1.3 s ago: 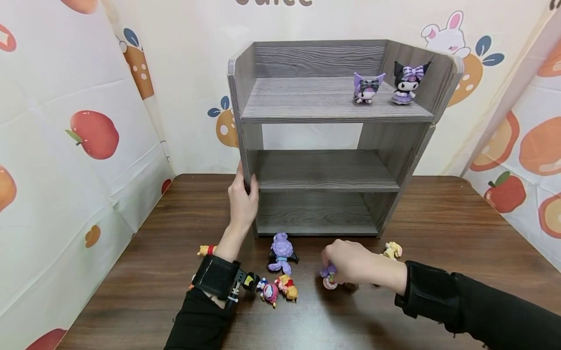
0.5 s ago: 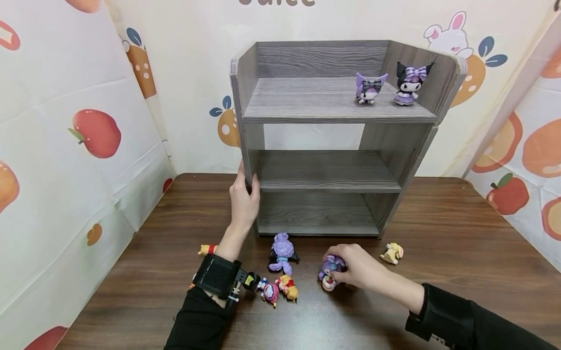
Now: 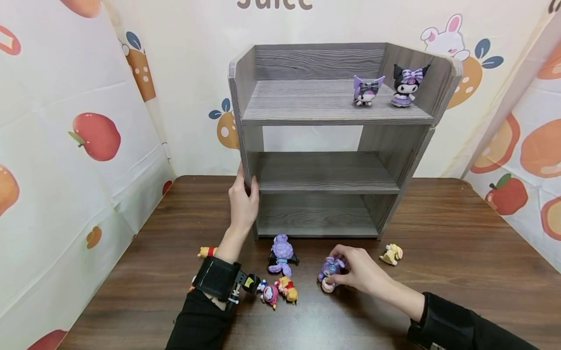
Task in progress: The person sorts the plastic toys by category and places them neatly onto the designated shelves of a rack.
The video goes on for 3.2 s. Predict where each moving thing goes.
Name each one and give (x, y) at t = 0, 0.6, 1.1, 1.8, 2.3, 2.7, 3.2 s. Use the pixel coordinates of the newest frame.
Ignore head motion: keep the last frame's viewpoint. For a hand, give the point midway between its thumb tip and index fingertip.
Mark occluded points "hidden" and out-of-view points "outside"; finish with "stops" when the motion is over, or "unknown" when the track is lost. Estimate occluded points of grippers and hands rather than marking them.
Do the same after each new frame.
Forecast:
purple rabbit figurine with cake: (330, 273) (333, 271) (334, 252) (331, 178) (331, 111) (333, 87) hidden
right hand: (330, 272) (329, 270) (333, 251) (333, 179) (334, 108) (335, 84) unknown

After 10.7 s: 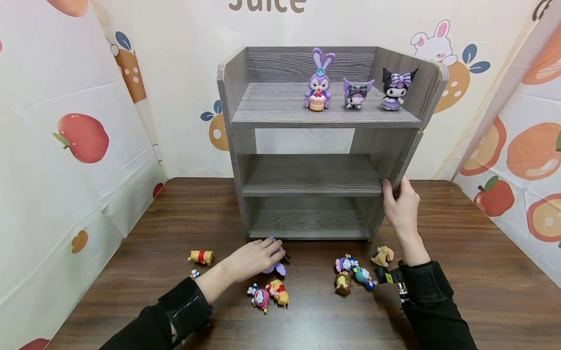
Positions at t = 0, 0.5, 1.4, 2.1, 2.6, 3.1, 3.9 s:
purple bunny-hooded Kuromi figurine: (276, 260) (278, 261) (271, 248) (273, 247) (275, 248) (276, 249) (282, 228)
left hand: (275, 257) (276, 257) (274, 249) (278, 247) (276, 251) (274, 251) (281, 231)

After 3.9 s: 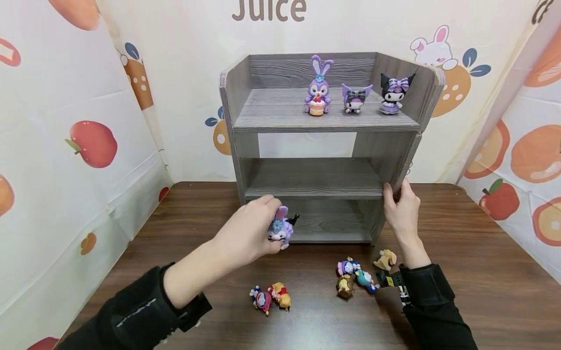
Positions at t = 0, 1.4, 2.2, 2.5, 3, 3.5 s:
purple bunny-hooded Kuromi figurine: (280, 228) (271, 93) (273, 90) (274, 90) (275, 89) hidden
left hand: (281, 232) (270, 90) (273, 86) (274, 87) (275, 81) unknown

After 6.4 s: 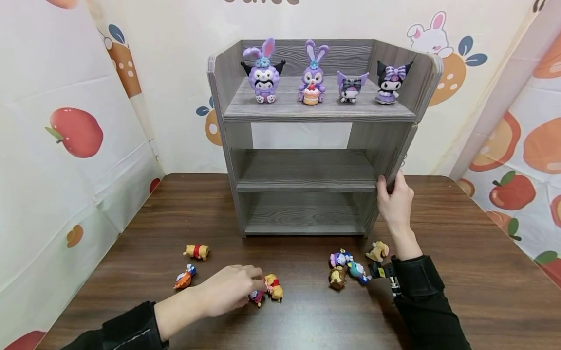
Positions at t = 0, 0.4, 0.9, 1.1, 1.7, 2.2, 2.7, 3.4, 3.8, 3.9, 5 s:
small pink duck figurine: (257, 297) (259, 298) (257, 288) (255, 278) (250, 277) (255, 282) (258, 283) (250, 266) (250, 266) (250, 266) (256, 269)
left hand: (256, 299) (259, 297) (258, 291) (257, 281) (251, 272) (255, 280) (257, 282) (251, 267) stops

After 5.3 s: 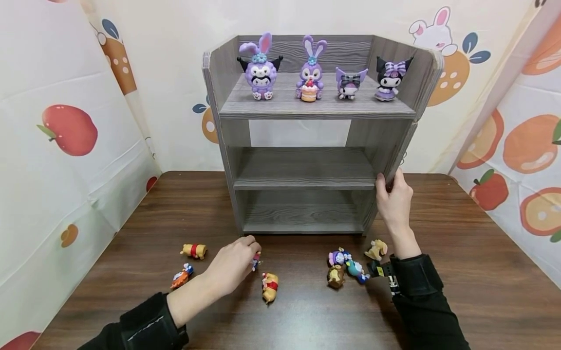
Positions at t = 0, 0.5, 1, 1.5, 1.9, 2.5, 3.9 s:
small pink duck figurine: (256, 260) (265, 223) (266, 181) (264, 162) (262, 159) (261, 161) (256, 161)
left hand: (254, 261) (265, 222) (266, 180) (260, 159) (258, 157) (257, 158) (256, 182)

